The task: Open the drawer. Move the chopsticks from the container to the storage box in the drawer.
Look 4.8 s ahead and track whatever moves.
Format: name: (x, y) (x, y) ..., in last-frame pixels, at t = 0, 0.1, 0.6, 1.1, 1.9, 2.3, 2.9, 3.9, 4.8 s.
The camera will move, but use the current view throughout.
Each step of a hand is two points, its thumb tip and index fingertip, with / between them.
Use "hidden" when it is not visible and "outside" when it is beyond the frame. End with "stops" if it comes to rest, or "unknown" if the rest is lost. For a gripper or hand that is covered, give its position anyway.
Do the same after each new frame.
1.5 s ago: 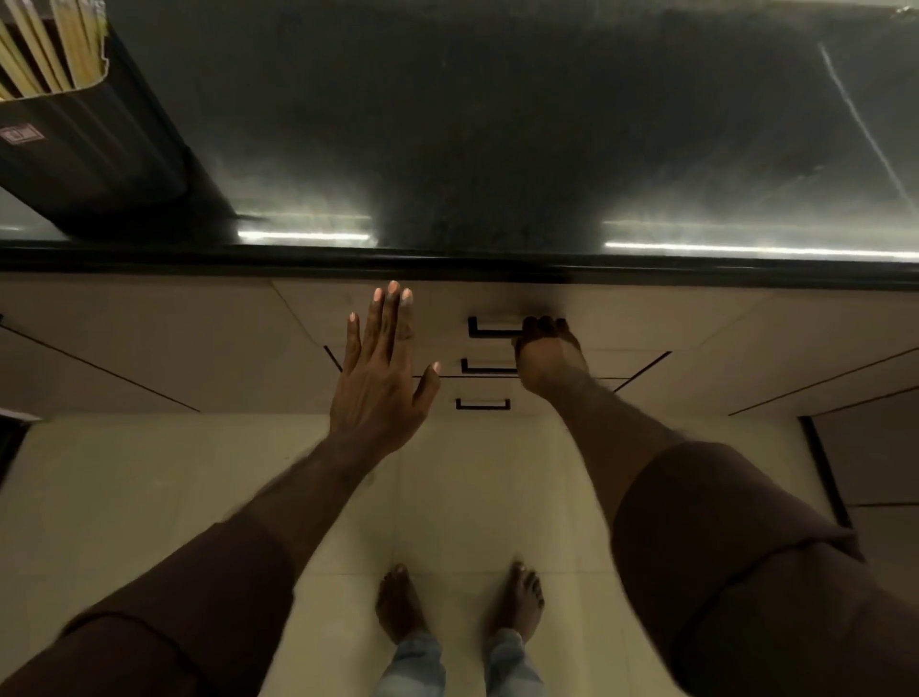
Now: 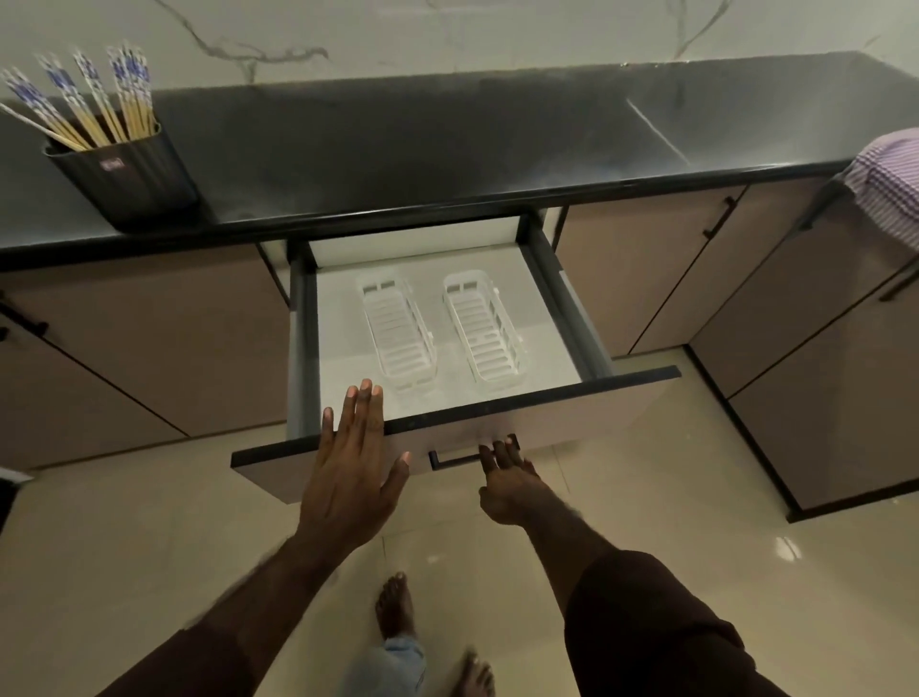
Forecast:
kitchen drawer with black handle: (448, 352) (450, 352) (495, 352) stops
bunch of blue-patterned wooden chopsticks: hidden hidden hidden hidden (99, 158) (99, 158) (108, 149) (102, 143) (53, 2)
left hand: (405, 453)/(373, 390) (402, 455)/(370, 392) (308, 318)/(270, 251) outside outside (13, 109)/outside (26, 87)/(21, 64) (9, 69)/(7, 46) outside
right hand: (486, 486)/(486, 440) (484, 488)/(482, 441) (346, 287)/(350, 285) (20, 72)/(49, 76) (21, 92)/(29, 87) (32, 124)/(37, 118) (34, 88)/(39, 93) (52, 108)/(38, 103) (40, 56)/(34, 62)

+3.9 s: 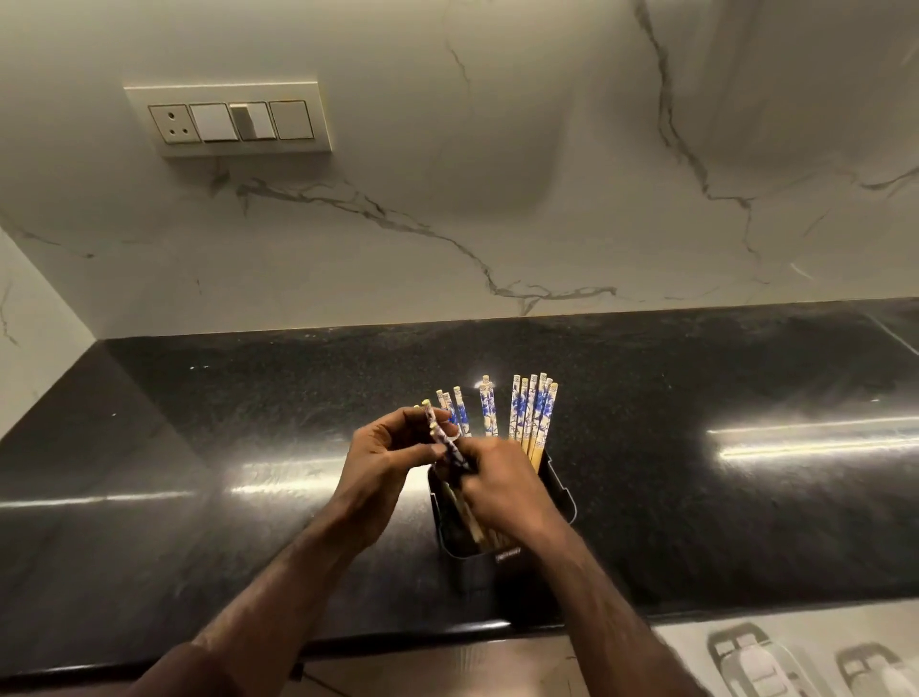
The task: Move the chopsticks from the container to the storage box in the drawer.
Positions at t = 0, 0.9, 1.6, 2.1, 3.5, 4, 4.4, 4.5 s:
bunch of blue-patterned wooden chopsticks: (462, 474) (478, 342) (483, 329) (578, 449) outside outside outside outside
left hand: (449, 454)/(451, 424) (493, 258)/(456, 171) (507, 237)/(493, 162) (616, 381)/(601, 270) outside/(826, 688) outside outside outside
right hand: (459, 475)/(439, 462) (492, 442)/(472, 438) (500, 454)/(481, 447) (599, 686)/(568, 640) outside outside outside outside

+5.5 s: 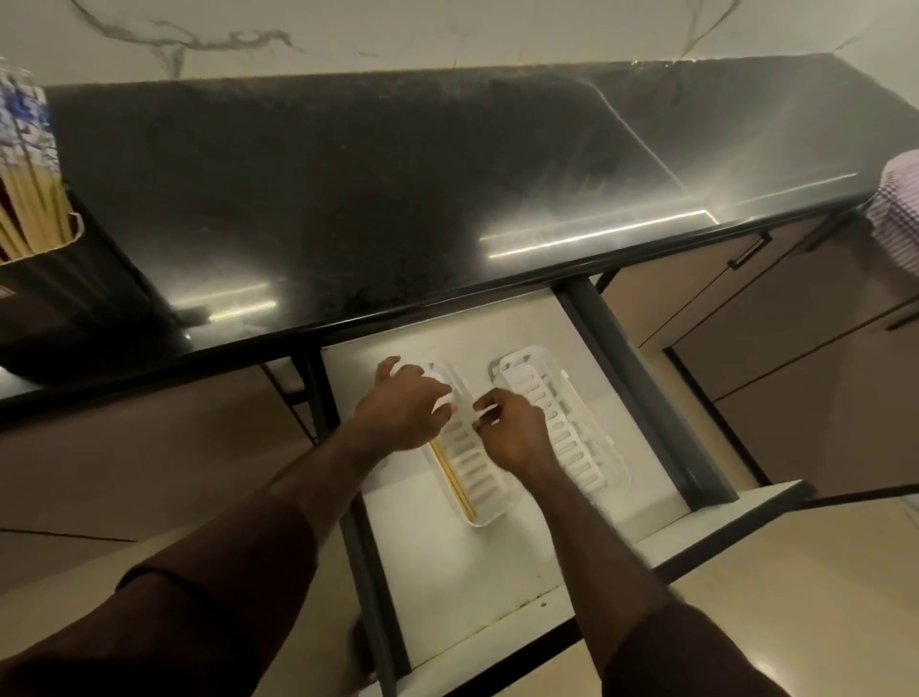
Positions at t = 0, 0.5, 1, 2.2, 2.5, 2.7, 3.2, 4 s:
left hand: (455, 402)/(453, 392) (269, 251)/(288, 218) outside outside outside outside outside outside
right hand: (482, 421)/(476, 408) (316, 286)/(305, 272) outside outside outside outside outside outside

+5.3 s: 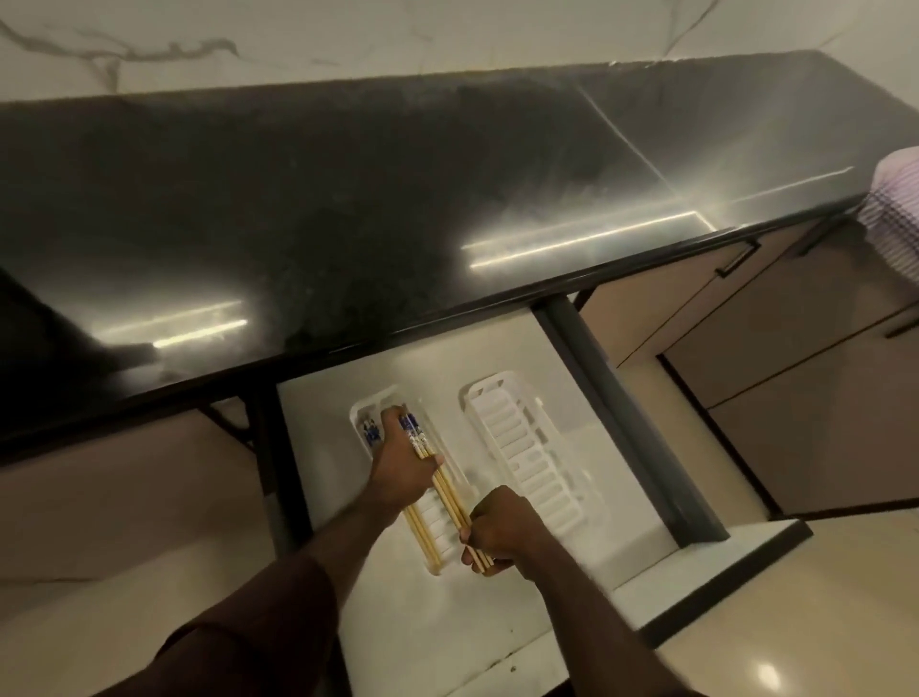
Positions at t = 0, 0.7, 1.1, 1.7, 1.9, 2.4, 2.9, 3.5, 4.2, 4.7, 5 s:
bunch of blue-patterned wooden chopsticks: (442, 487) (417, 489) (414, 489) (412, 491) (418, 499) stops
left hand: (438, 459)/(407, 411) (431, 485)/(413, 440) (420, 481)/(409, 443) (426, 491)/(410, 479) (433, 485)/(413, 466) (421, 373)/(423, 310) outside outside outside outside outside
right hand: (461, 528)/(463, 540) (445, 530)/(447, 520) (434, 522)/(435, 514) (446, 506)/(444, 493) (454, 488)/(455, 476) (471, 395)/(462, 371) outside outside outside outside outside

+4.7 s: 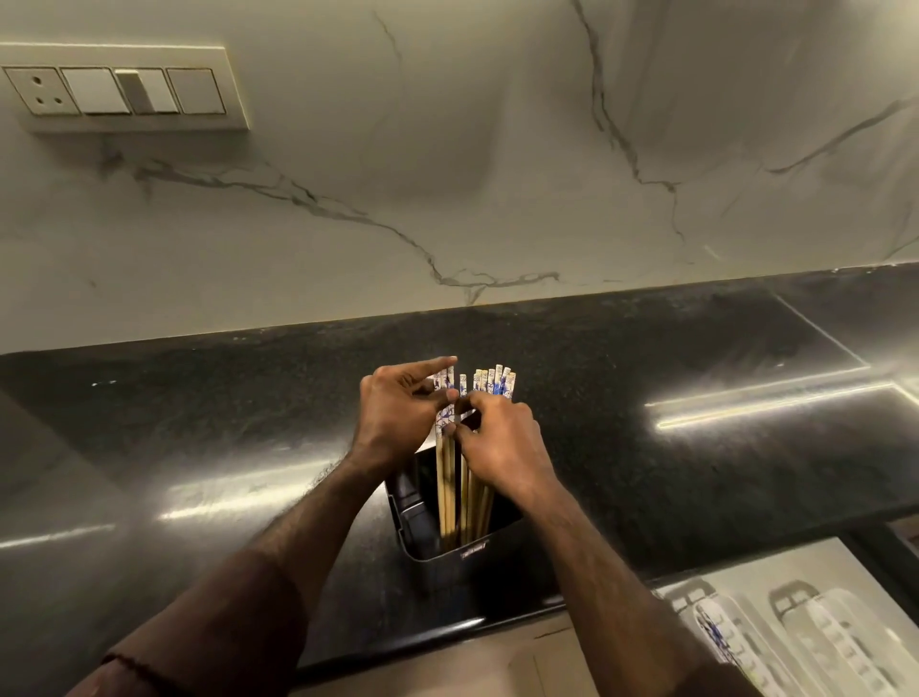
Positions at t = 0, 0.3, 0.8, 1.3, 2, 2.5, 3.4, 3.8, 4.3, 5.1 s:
bunch of blue-patterned wooden chopsticks: (447, 457) (454, 419) (547, 429) outside outside outside outside outside outside outside
left hand: (456, 394)/(449, 357) (471, 348)/(469, 308) (575, 291)/(591, 203) outside outside (791, 651)/(742, 595) (772, 675)/(762, 667) (769, 676)/(759, 670) (770, 675)/(757, 666) (791, 665)/(783, 654)
right hand: (448, 422)/(452, 397) (451, 381)/(454, 361) (541, 469)/(525, 452) outside outside outside outside outside outside outside

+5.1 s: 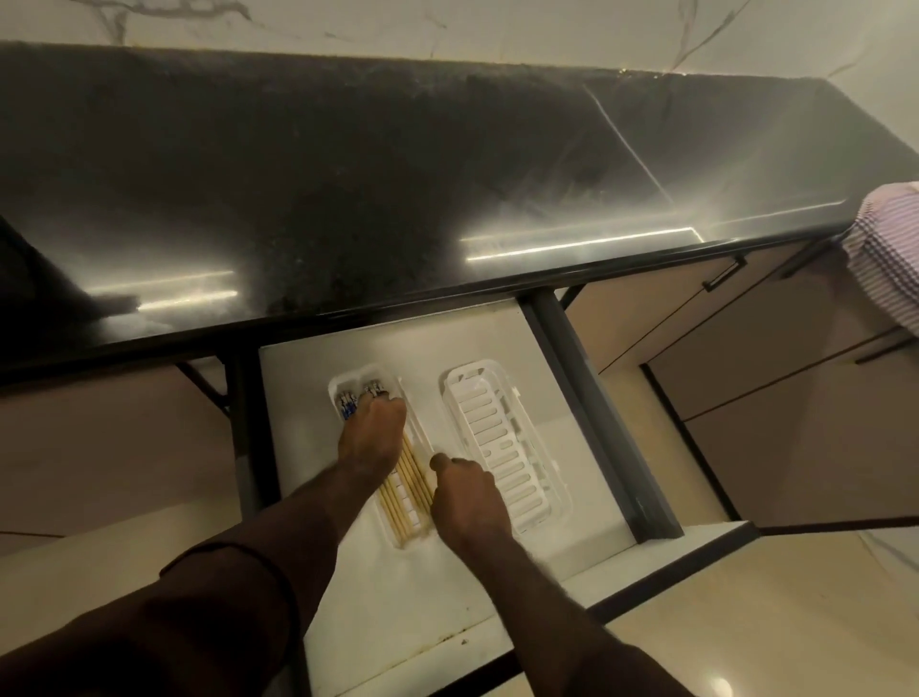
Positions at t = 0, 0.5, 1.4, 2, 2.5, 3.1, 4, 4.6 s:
bunch of blue-patterned wooden chopsticks: hidden hidden outside outside outside outside outside (413, 275)
left hand: (391, 415)/(395, 409) (411, 439)/(419, 400) outside outside outside outside unknown
right hand: (434, 486)/(429, 466) (444, 485)/(439, 451) outside outside outside outside outside (381, 516)/(342, 537)

